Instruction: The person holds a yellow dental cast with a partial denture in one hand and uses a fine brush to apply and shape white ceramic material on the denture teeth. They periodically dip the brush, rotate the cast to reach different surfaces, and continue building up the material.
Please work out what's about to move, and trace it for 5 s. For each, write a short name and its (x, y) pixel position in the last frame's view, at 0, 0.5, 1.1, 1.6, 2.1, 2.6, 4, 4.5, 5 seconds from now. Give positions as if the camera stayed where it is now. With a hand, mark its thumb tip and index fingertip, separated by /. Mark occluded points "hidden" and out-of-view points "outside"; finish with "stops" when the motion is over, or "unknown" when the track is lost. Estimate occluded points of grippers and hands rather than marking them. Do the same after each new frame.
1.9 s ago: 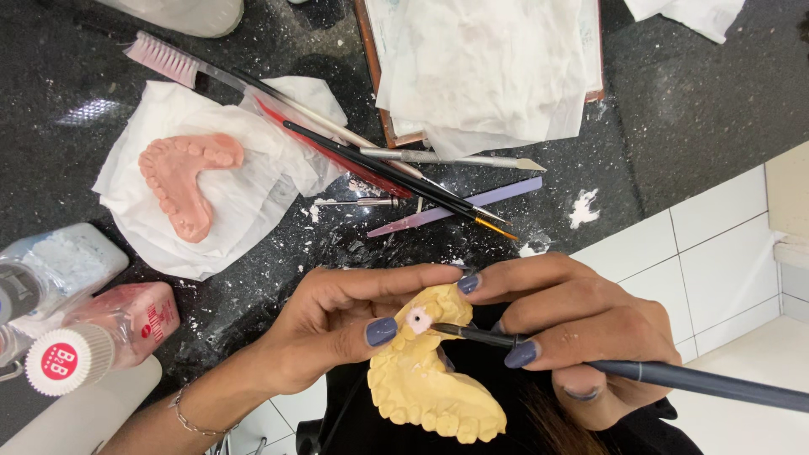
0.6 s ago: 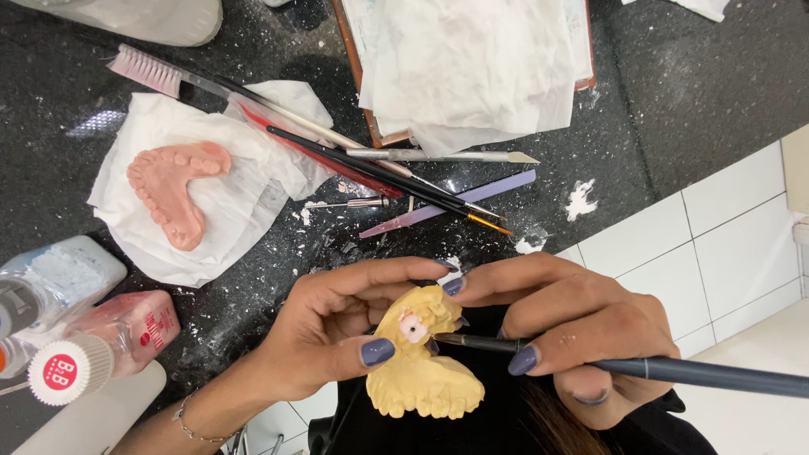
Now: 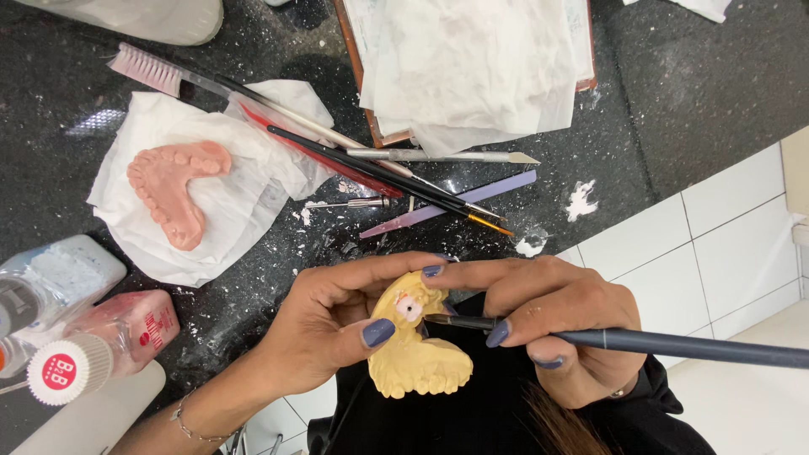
yellow dental cast: (408, 343) (405, 347) (410, 336) (411, 337) (400, 349) (400, 346) (389, 298) (382, 319) (370, 329)
thick blue-gray brush: (619, 340) (617, 350) (621, 360) (617, 378) (612, 363) (614, 351) outside (429, 26) (404, 23)
left hand: (395, 321)/(427, 259) (388, 308)/(433, 258) (404, 339)/(437, 259) (404, 339)/(436, 266) (386, 301)/(440, 266) (385, 294)/(440, 263) (357, 250)/(444, 255) (379, 251)/(450, 298) (371, 256)/(438, 317)
right hand: (545, 348)/(515, 328) (542, 358)/(509, 328) (575, 368)/(529, 341) (566, 369)/(524, 340) (547, 361)/(513, 335) (540, 354)/(509, 326) (512, 80)/(543, 56) (480, 103)/(509, 73) (450, 61)/(457, 29)

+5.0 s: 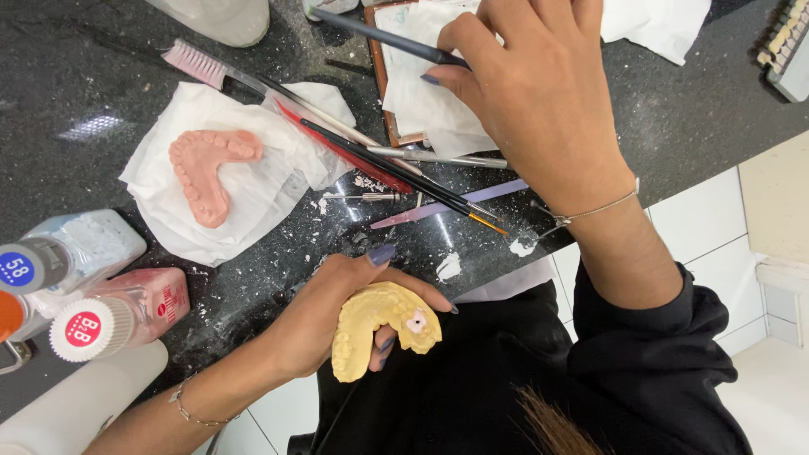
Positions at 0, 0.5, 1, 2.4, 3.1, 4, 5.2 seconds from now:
yellow dental cast: (375, 318) (384, 310) (371, 310) (371, 286) (323, 259) (342, 278) (293, 228)
thin black brush with silver ferrule: (398, 167) (398, 167) (398, 167) (398, 167) (409, 168) hidden (605, 138)
left hand: (380, 250)/(437, 311) (370, 233)/(438, 301) (364, 236)/(428, 295) (346, 227)/(420, 249) (290, 214)/(388, 205) (314, 229)/(418, 233) (249, 188)/(337, 146)
right hand: (459, 85)/(468, 58) (474, 208)/(486, 189) (446, 354)/(469, 309) (449, 281)/(447, 278) (460, 202)/(453, 175) unknown

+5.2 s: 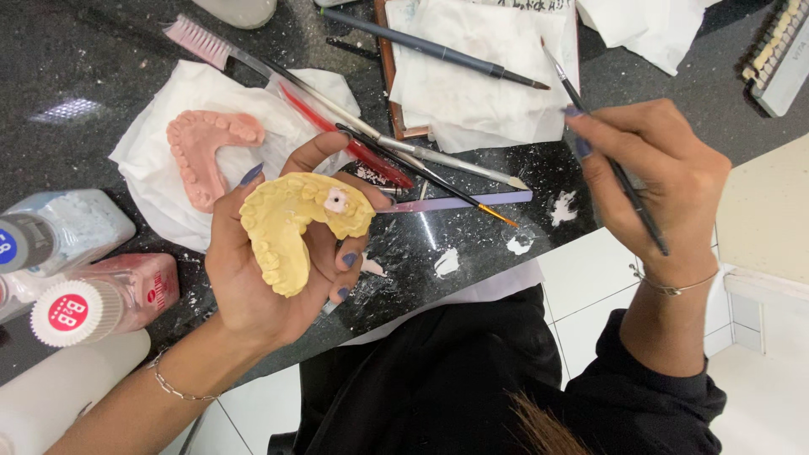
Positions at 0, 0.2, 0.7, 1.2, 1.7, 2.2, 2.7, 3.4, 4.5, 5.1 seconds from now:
yellow dental cast: (293, 220) (288, 213) (266, 212) (277, 214) (289, 217) (292, 216) (308, 208) (359, 265) (359, 273) (375, 289)
thin black brush with silver ferrule: (604, 145) (604, 147) (642, 191) (495, 280) (507, 271) (489, 279) (521, 262) (538, 230) (552, 240) (542, 226)
left hand: (252, 177)/(341, 140) (244, 175)/(333, 134) (206, 173)/(298, 146) (221, 168)/(309, 144) (240, 175)/(327, 154) (244, 176)/(333, 154) (260, 180)/(349, 158) (325, 210)/(421, 225) (335, 220)/(437, 211) (360, 236)/(429, 224)
right hand: (600, 143)/(586, 121) (614, 147)/(583, 129) (600, 196)/(592, 166) (469, 280)/(458, 271) (494, 273)/(473, 269) (460, 278)/(449, 263) (519, 266)/(498, 256) (527, 247)/(515, 233) (526, 259)/(525, 242) (515, 258)/(509, 246)

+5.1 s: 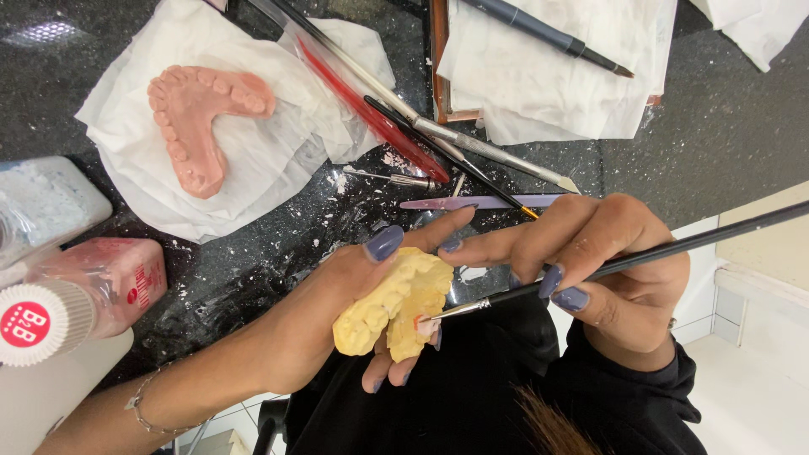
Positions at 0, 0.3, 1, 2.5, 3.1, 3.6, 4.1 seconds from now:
yellow dental cast: (396, 301) (396, 302) (397, 308) (400, 311) (400, 312) (401, 315) (401, 327)
thin black brush with silver ferrule: (619, 264) (618, 262) (620, 261) (617, 264) (614, 260) (613, 262) (612, 280)
left hand: (387, 246)/(458, 224) (387, 248)/(462, 228) (396, 253)/(463, 230) (395, 248)/(473, 243) (396, 255)/(471, 239) (401, 256)/(471, 232) (409, 290)/(456, 207)
right hand: (574, 294)/(565, 274) (571, 288)/(560, 274) (578, 287)/(573, 268) (564, 292)/(546, 289) (557, 299)/(539, 292) (561, 294)/(544, 292) (559, 295)/(542, 283)

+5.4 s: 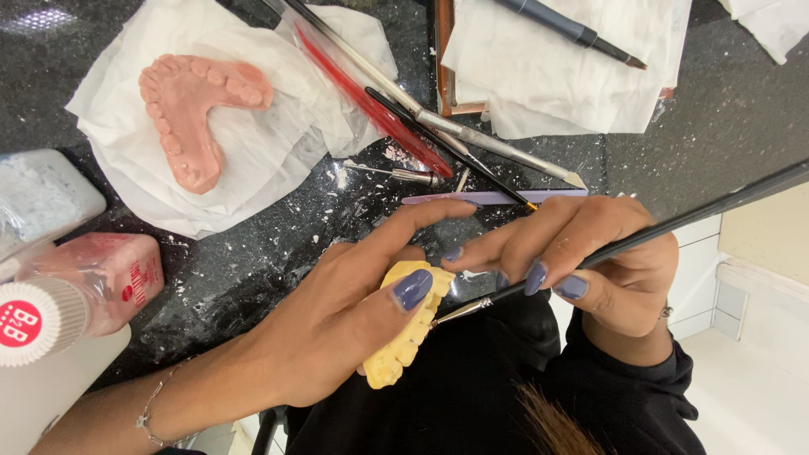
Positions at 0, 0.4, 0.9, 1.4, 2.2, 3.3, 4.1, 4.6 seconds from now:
yellow dental cast: (404, 326) (405, 327) (405, 328) (403, 328) (406, 331) (382, 283) (379, 232) (387, 246)
thick blue-gray brush: (537, 11) (537, 11) (537, 11) (537, 11) (537, 11) outside hidden hidden
thin black brush with silver ferrule: (622, 244) (623, 248) (623, 243) (622, 247) (622, 255) (498, 41) stops
left hand: (418, 295)/(461, 205) (412, 300)/(460, 206) (418, 297)/(460, 208) (422, 289)/(462, 208) (427, 285)/(460, 212) (407, 305)/(359, 217) (352, 178)/(392, 205) (345, 205)/(406, 215)
right hand: (565, 276)/(548, 275) (560, 282)/(543, 269) (554, 287)/(534, 275) (555, 286)/(539, 279) (562, 292)/(543, 288) (585, 23)/outside outside outside

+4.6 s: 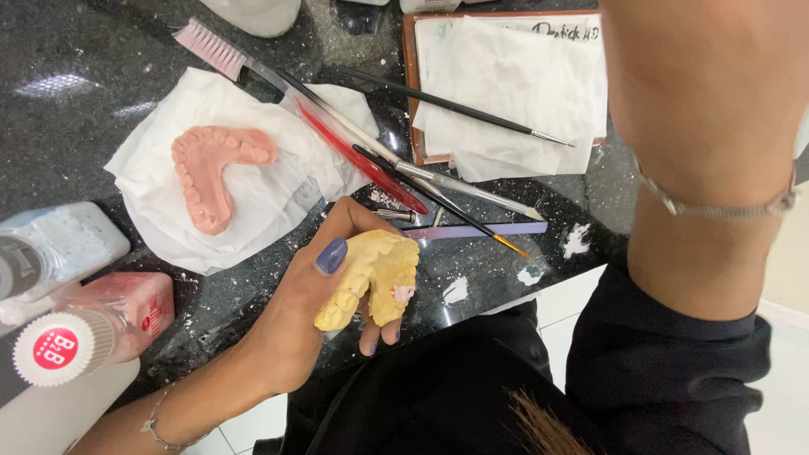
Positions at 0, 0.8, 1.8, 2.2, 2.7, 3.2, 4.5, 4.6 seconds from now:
yellow dental cast: (373, 274) (359, 274) (382, 291) stops
thick blue-gray brush: hidden (665, 171) (573, 265) (569, 269) (564, 272) (563, 275) stops
left hand: (336, 239)/(391, 248) (331, 230)/(387, 247) (375, 277)/(396, 277) (397, 283)/(400, 273) (391, 283)/(400, 271) (393, 285)/(401, 275) stops
right hand: (559, 13)/(553, 13) (656, 135)/(655, 131) (532, 293)/(501, 277) (509, 301)/(487, 282) (506, 298)/(487, 284) (512, 299)/(492, 285) stops

